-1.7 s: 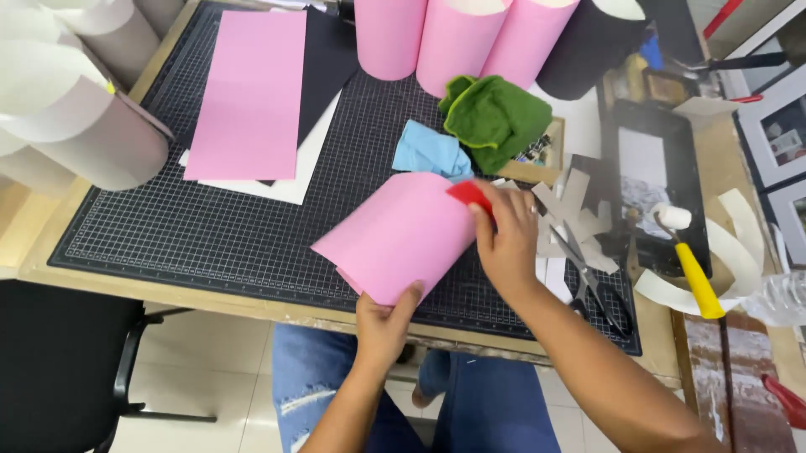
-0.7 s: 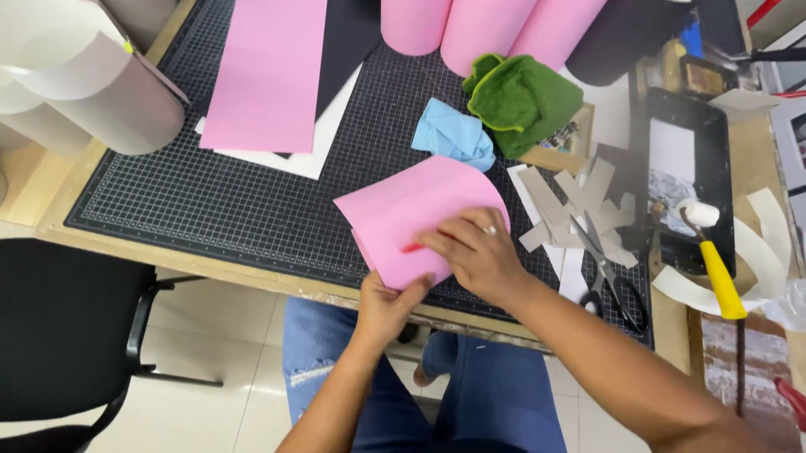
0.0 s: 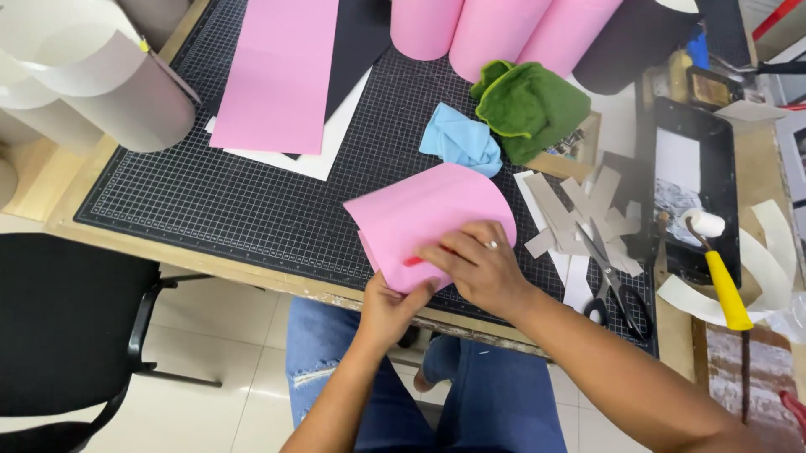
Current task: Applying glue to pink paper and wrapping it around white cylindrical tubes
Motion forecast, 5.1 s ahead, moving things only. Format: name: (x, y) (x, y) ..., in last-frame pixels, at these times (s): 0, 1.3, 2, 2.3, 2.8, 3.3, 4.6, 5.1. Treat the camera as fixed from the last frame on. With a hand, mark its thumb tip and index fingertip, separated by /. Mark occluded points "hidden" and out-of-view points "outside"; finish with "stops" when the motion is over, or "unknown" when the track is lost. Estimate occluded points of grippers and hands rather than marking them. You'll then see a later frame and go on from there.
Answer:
pink paper-wrapped tube: (428, 226) (441, 245) (448, 249) (448, 243) (441, 234) (440, 234) (445, 233) (439, 231)
red plastic scraper: (414, 260) (494, 250) (471, 178) (579, 196) (513, 219) (516, 220) (497, 252) (473, 181)
left hand: (437, 285)/(427, 267) (438, 298)/(426, 277) (437, 303)/(427, 287) (445, 294)/(433, 278) (460, 291)/(456, 280) (460, 285)/(453, 270) (460, 282)/(439, 260) (452, 285)/(437, 266)
right hand: (440, 263)/(420, 256) (507, 250)/(497, 240) (475, 188)/(467, 170) (554, 195)/(576, 188) (515, 233)/(522, 203) (518, 228)/(528, 195) (514, 255)/(508, 233) (482, 186)/(467, 164)

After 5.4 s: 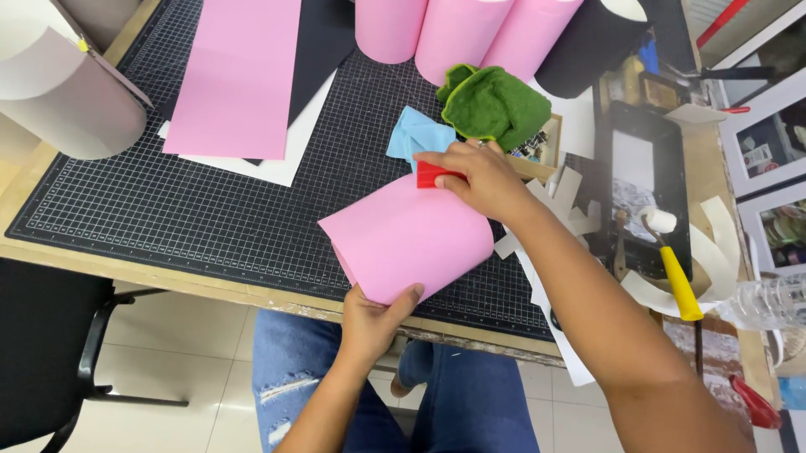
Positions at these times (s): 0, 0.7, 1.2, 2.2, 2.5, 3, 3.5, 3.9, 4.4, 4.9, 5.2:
pink paper-wrapped tube: (407, 238) (404, 231) (403, 227) (401, 222) (405, 228) (407, 224) (420, 226) (423, 226) (424, 224) (413, 221) (416, 228)
red plastic scraper: (436, 175) (478, 202) (422, 263) (407, 255) (431, 235) (475, 199) (436, 231) (420, 246) (429, 242) (465, 238) (476, 202)
left hand: (419, 290)/(404, 271) (433, 291)/(415, 269) (433, 292)/(421, 270) (422, 290)/(418, 308) (427, 298)/(421, 311) (426, 285)/(424, 278) (436, 286)/(437, 276) (438, 294)/(431, 312) (439, 292)/(429, 311) (435, 280)/(430, 267) (439, 286)/(439, 294)
right hand: (436, 180)/(419, 156) (473, 224)/(480, 190) (436, 264)/(439, 241) (437, 258)/(429, 225) (446, 243)/(443, 210) (474, 210)/(480, 179) (451, 243)/(447, 211) (441, 256)/(439, 221) (446, 257)/(439, 230) (466, 249)/(471, 221) (472, 219)/(481, 188)

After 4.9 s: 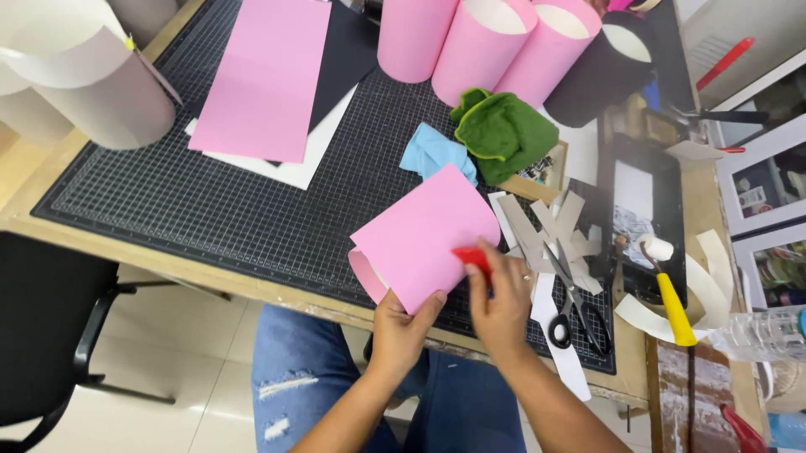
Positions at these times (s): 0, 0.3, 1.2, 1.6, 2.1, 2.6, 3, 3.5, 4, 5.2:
red plastic scraper: (472, 258) (485, 224) (462, 239) (451, 211) (475, 269) (481, 202) (432, 261) (406, 269) (396, 274) (391, 210)
left hand: (440, 296)/(436, 283) (444, 303)/(443, 311) (421, 288)/(405, 267) (417, 280)/(399, 263) (418, 278)/(400, 262) (413, 274)/(393, 258) (417, 292)/(402, 266) (414, 294)/(402, 265) (416, 295)/(404, 269) (412, 298)/(401, 272)
right hand: (473, 269)/(479, 242) (481, 240)/(490, 211) (474, 240)/(466, 231) (458, 216)/(455, 207) (492, 263)/(483, 252) (482, 211)/(482, 200) (448, 262)/(435, 252) (420, 264)/(411, 256) (413, 272)/(401, 262) (401, 215)/(393, 208)

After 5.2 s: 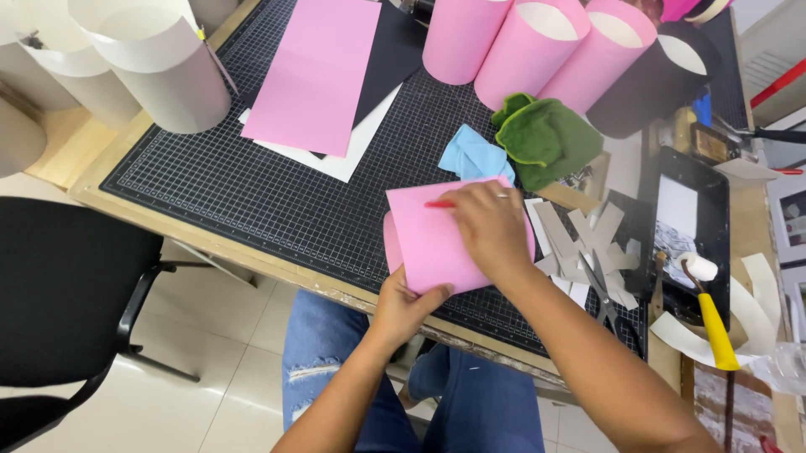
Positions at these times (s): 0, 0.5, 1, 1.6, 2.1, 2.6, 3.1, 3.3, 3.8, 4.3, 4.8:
pink paper-wrapped tube: (456, 237) (452, 230) (451, 233) (446, 225) (447, 234) (458, 232) (452, 225) (453, 220) (445, 230) (443, 238) (448, 247)
red plastic scraper: (440, 204) (447, 248) (521, 198) (470, 251) (516, 211) (454, 267) (522, 199) (565, 199) (512, 216) (475, 248) (479, 248)
left hand: (450, 292)/(440, 266) (463, 298)/(460, 287) (464, 294)/(461, 284) (465, 283)/(461, 269) (473, 288)/(473, 285) (467, 302)/(459, 324) (470, 292)/(472, 301) (466, 274)/(462, 265) (459, 274)/(456, 260) (430, 245)/(434, 250) (430, 247)/(429, 250)
right hand: (450, 209)/(442, 202) (465, 259)/(463, 228) (520, 212)/(532, 180) (478, 258)/(487, 231) (508, 225)/(519, 196) (481, 274)/(477, 237) (522, 230)/(521, 199) (556, 207)/(575, 181) (507, 240)/(512, 210) (479, 259)/(485, 234) (485, 266)/(486, 239)

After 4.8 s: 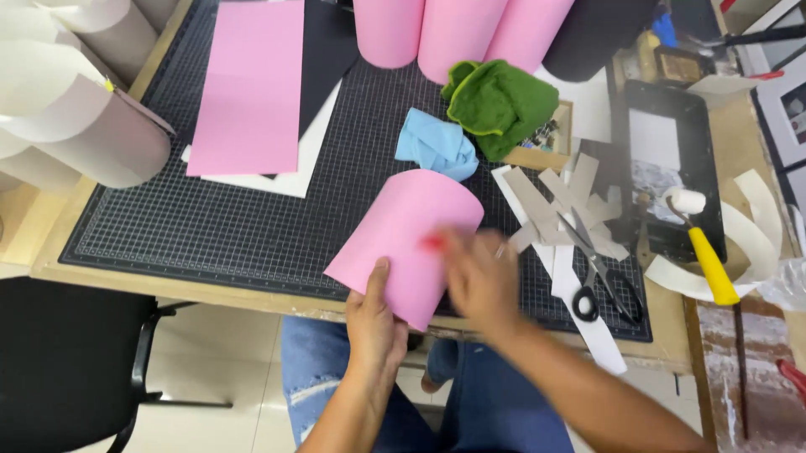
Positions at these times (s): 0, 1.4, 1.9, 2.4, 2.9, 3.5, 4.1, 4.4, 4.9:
pink paper-wrapped tube: (405, 245) (423, 245) (425, 243) (430, 249) (429, 247) (432, 246) stops
red plastic scraper: (433, 242) (436, 270) (408, 211) (394, 235) (389, 237) (404, 283) (459, 205) (444, 262) (516, 194)
left hand: (385, 250)/(388, 253) (423, 275)/(410, 267) (420, 281)/(405, 268) (427, 289)/(411, 272) (428, 287)/(412, 269) (433, 288)/(413, 270) (431, 294)/(414, 274) (435, 291)/(417, 271) (427, 302)/(412, 280)
right hand: (444, 258)/(439, 231) (457, 269)/(439, 259) (425, 215)/(416, 207) (410, 236)/(397, 229) (406, 239)/(393, 232) (422, 275)/(408, 268) (461, 216)/(455, 205) (461, 260)/(448, 253) (511, 195)/(514, 183)

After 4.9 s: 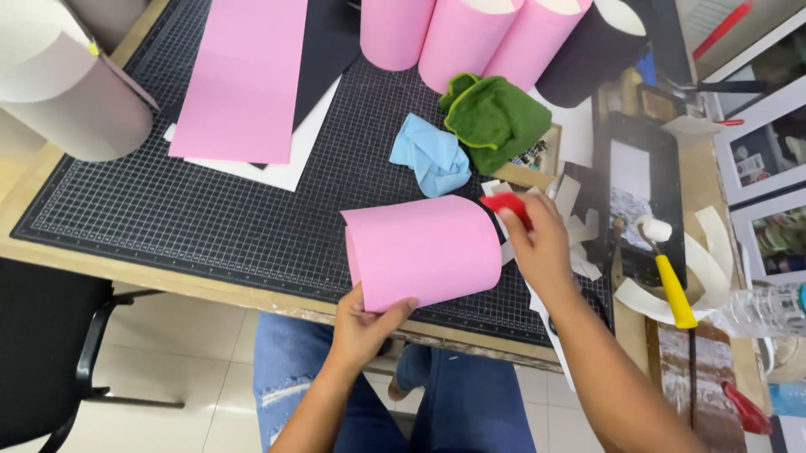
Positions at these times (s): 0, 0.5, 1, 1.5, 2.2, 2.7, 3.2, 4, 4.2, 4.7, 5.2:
pink paper-wrapped tube: (423, 253) (401, 216) (402, 226) (403, 233) (415, 243) (413, 254) stops
red plastic scraper: (506, 206) (521, 246) (509, 249) (465, 269) (541, 249) (479, 254) (507, 225) (499, 235) (493, 241) (503, 244) (503, 241)
left hand: (412, 305)/(397, 282) (406, 298)/(398, 305) (425, 302)/(416, 310) (436, 300)/(429, 300) (419, 297)/(403, 277) (430, 300)/(428, 286) (436, 302)/(434, 289) stops
right hand: (502, 207)/(505, 196) (516, 251)/(522, 234) (504, 259)/(510, 239) (469, 276)/(463, 254) (537, 250)/(547, 232) (484, 263)/(490, 237) (506, 236)/(514, 212) (493, 245)/(503, 218) (494, 245)/(502, 219) (500, 252)/(511, 226) (498, 251)/(508, 225)

